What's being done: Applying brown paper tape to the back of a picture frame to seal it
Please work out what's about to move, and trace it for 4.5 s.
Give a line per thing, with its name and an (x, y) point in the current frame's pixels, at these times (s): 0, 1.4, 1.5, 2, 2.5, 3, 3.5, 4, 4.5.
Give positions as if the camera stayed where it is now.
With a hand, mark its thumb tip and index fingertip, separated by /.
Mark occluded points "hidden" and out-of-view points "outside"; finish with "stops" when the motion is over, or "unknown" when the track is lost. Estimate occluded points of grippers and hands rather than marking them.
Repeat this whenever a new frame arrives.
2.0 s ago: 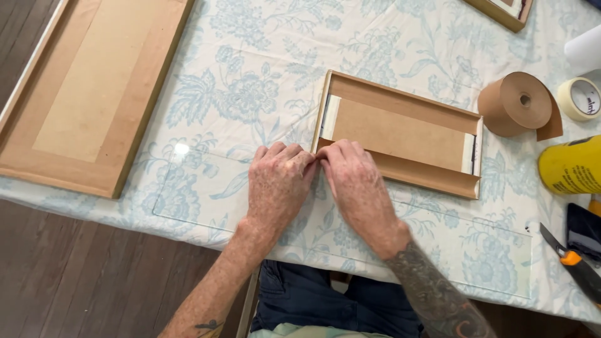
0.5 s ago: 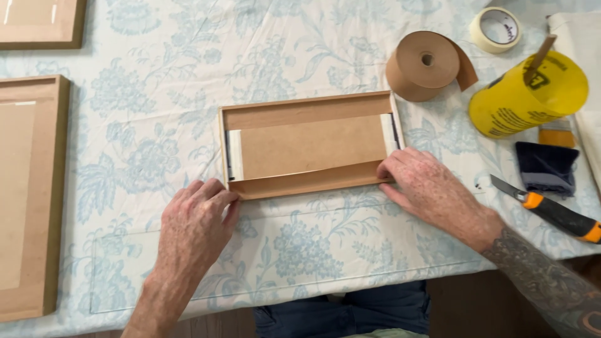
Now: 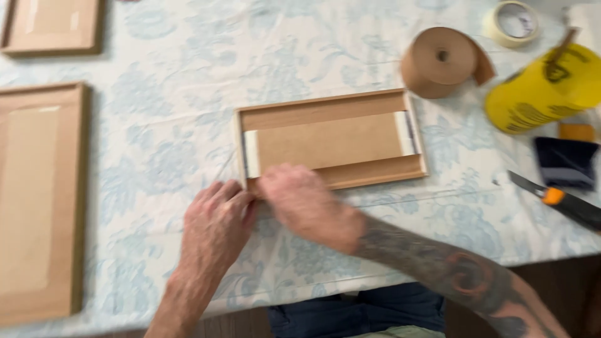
dark navy folded cloth: (565, 162) (565, 162) (565, 162) (565, 162) (565, 162) (559, 150) (352, 148) (293, 147) (268, 125)
left hand: (257, 202)/(253, 202) (252, 202)/(249, 206) (252, 202)/(249, 205) (253, 200)/(249, 207) (256, 202)/(252, 205) (275, 221)/(270, 193) (324, 228)/(292, 192) (333, 230)/(287, 192) (332, 224)/(288, 196)
right hand: (284, 196)/(275, 195) (331, 200)/(325, 189) (307, 205)/(299, 193) (352, 186)/(341, 188) (417, 181)/(406, 181) (557, 158)/(559, 139) (362, 171)/(338, 176) (292, 187)/(275, 185) (277, 167)/(250, 160)

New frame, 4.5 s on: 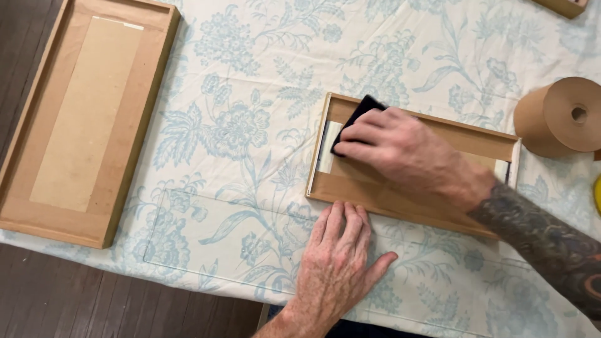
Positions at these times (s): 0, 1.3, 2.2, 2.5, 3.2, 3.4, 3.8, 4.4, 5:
dark navy folded cloth: (359, 122) (517, 187) (530, 193) (510, 235) (437, 217) (368, 202) (367, 199) (519, 215) (438, 181)
left hand: (397, 255)/(360, 209) (390, 251)/(369, 214) (452, 270)/(444, 229) (449, 271)/(441, 225) (332, 150)/(339, 101) (330, 150)/(337, 102) (329, 148)/(343, 103) (320, 148)/(339, 106) (327, 153)/(336, 108)
right hand: (357, 173)/(333, 156) (513, 236)/(504, 238) (521, 233)/(502, 232) (511, 253)/(499, 233) (431, 230)/(426, 215) (355, 214)/(350, 203) (349, 213)/(340, 209) (502, 246)/(483, 223) (437, 225)/(412, 215)

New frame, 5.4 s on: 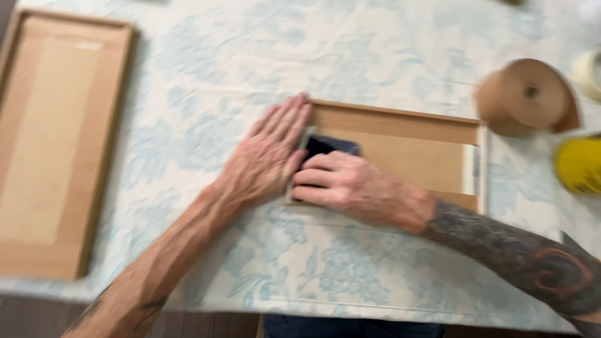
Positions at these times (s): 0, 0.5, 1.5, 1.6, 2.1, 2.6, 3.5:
small rectangular wooden picture frame: (390, 161) (390, 161) (407, 163) (396, 153) (397, 119) (413, 118) (394, 123)
dark navy folded cloth: (326, 155) (529, 182) outside stops
roll of brown paper tape: (522, 98) (522, 98) (525, 104) (528, 103) (547, 95) stops
left hand: (303, 149)/(312, 105) (303, 154)/(318, 110) (345, 206)/(355, 198) (320, 189)/(346, 182) (373, 155)/(346, 150) (355, 136)/(347, 130) (393, 63)/(395, 51)
right hand: (306, 196)/(297, 191) (498, 217)/(484, 215) (488, 137)/(484, 86) (492, 133)/(493, 82) (461, 160)/(472, 114) (455, 216)/(468, 165) (463, 249)/(475, 200)

